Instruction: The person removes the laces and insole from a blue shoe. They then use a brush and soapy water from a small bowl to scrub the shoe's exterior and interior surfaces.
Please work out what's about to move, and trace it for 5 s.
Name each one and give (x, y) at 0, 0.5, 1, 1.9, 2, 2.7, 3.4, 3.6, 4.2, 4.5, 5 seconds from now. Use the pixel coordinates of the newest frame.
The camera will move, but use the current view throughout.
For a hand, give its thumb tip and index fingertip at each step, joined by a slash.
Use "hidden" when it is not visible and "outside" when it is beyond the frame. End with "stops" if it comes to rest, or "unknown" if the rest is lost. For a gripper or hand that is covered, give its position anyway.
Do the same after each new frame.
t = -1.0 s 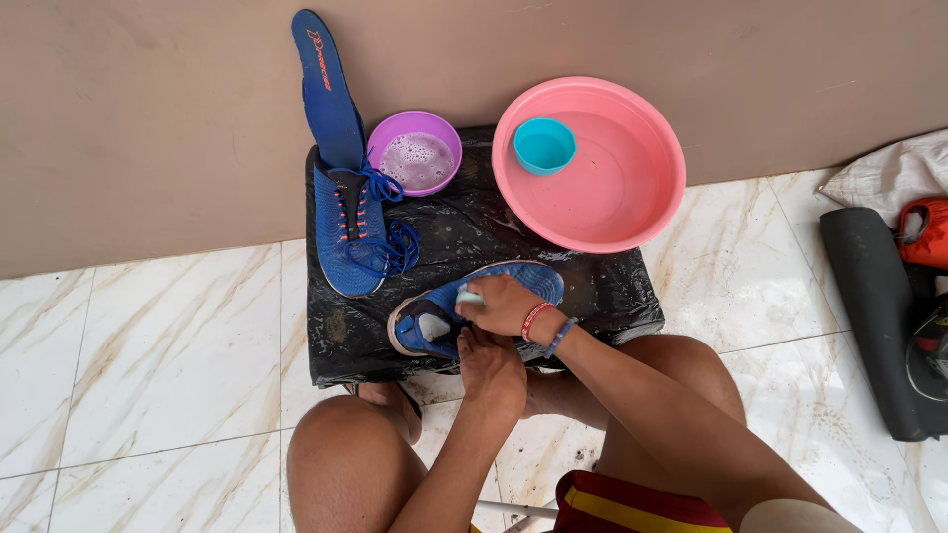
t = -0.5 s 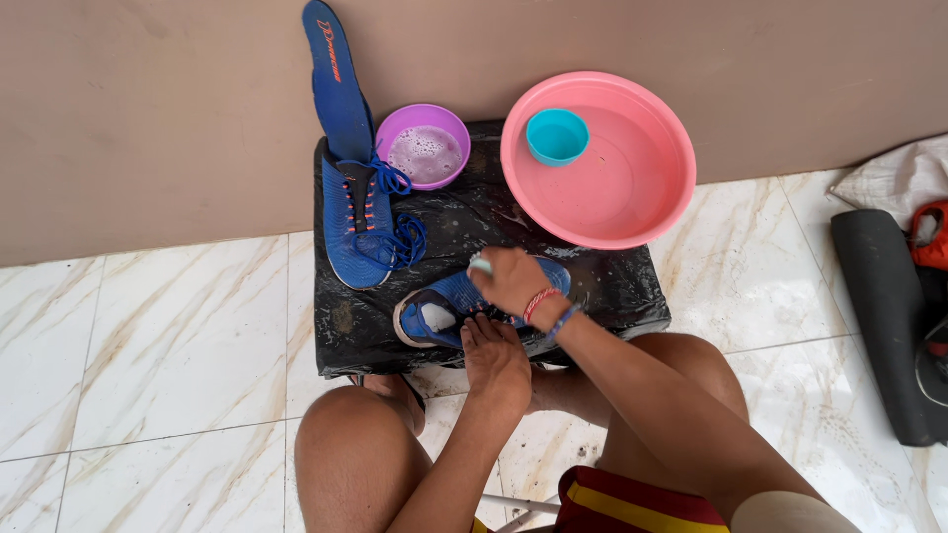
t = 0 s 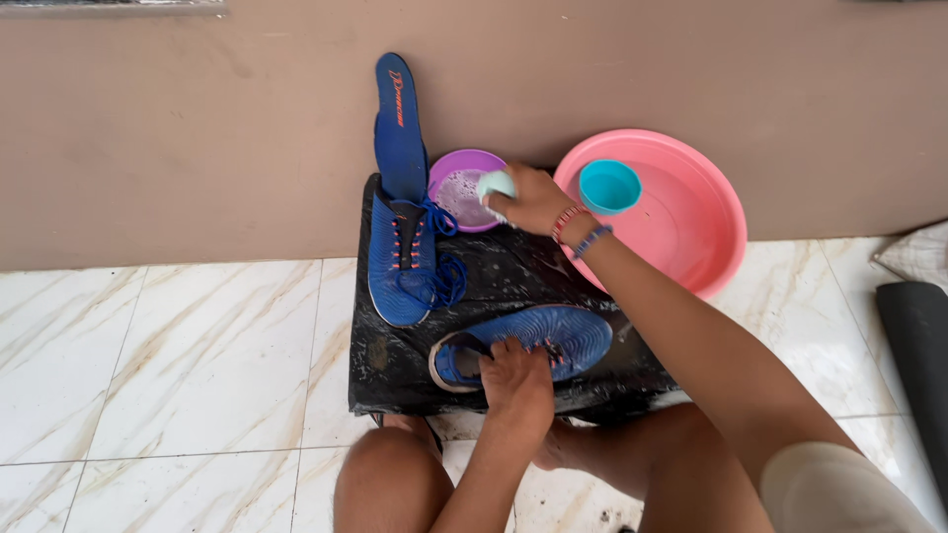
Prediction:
pale green scrub brush: (496, 188) (457, 185) (458, 202) (490, 261) (488, 273) (496, 252) (537, 325) (561, 313) (548, 309) (512, 325) (524, 314)
small purple bowl: (468, 191) (468, 191) (465, 184) (494, 234) (495, 247) stops
left hand: (534, 382)/(536, 359) (462, 360)/(450, 338) (456, 357)/(450, 316) (447, 357)/(451, 319) (446, 358)/(455, 326) (448, 344)/(446, 310) (505, 374)/(486, 381) (508, 375)/(488, 382) (507, 367)/(491, 369) (512, 370)/(495, 365) (515, 380)/(499, 374)
right hand: (490, 198)/(501, 187) (450, 200)/(458, 178) (451, 223)/(464, 209) (508, 285)/(511, 268) (508, 302)/(513, 283) (488, 272)/(495, 250) (524, 338)/(546, 325) (548, 327)/(576, 316) (529, 327)/(553, 314) (504, 342)/(520, 325) (522, 329)/(527, 312)

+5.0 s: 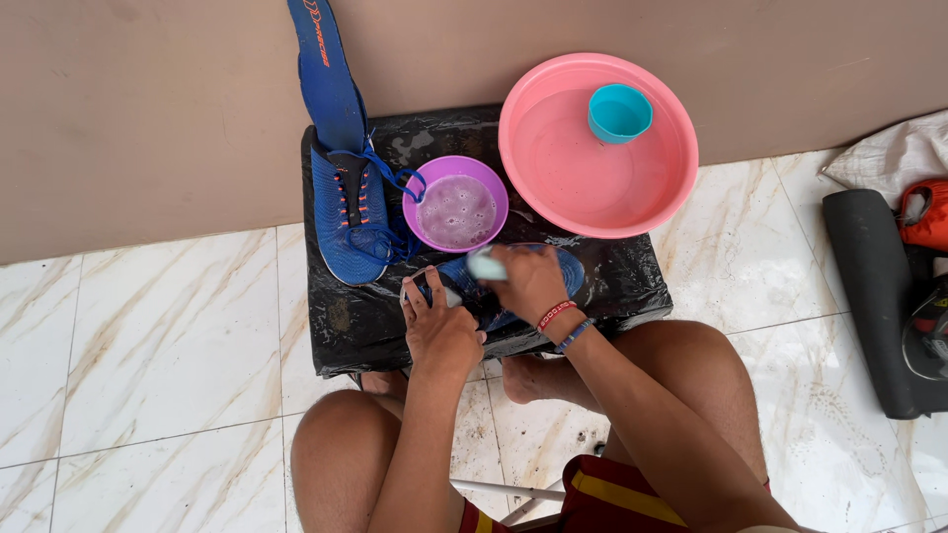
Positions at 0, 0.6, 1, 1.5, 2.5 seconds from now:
pale green scrub brush: (486, 265) (468, 287) (473, 270) (490, 259) (498, 240)
right hand: (485, 280)/(489, 263) (466, 300)/(464, 289) (465, 290)/(475, 273) (491, 278)/(496, 258) (488, 252)/(499, 236)

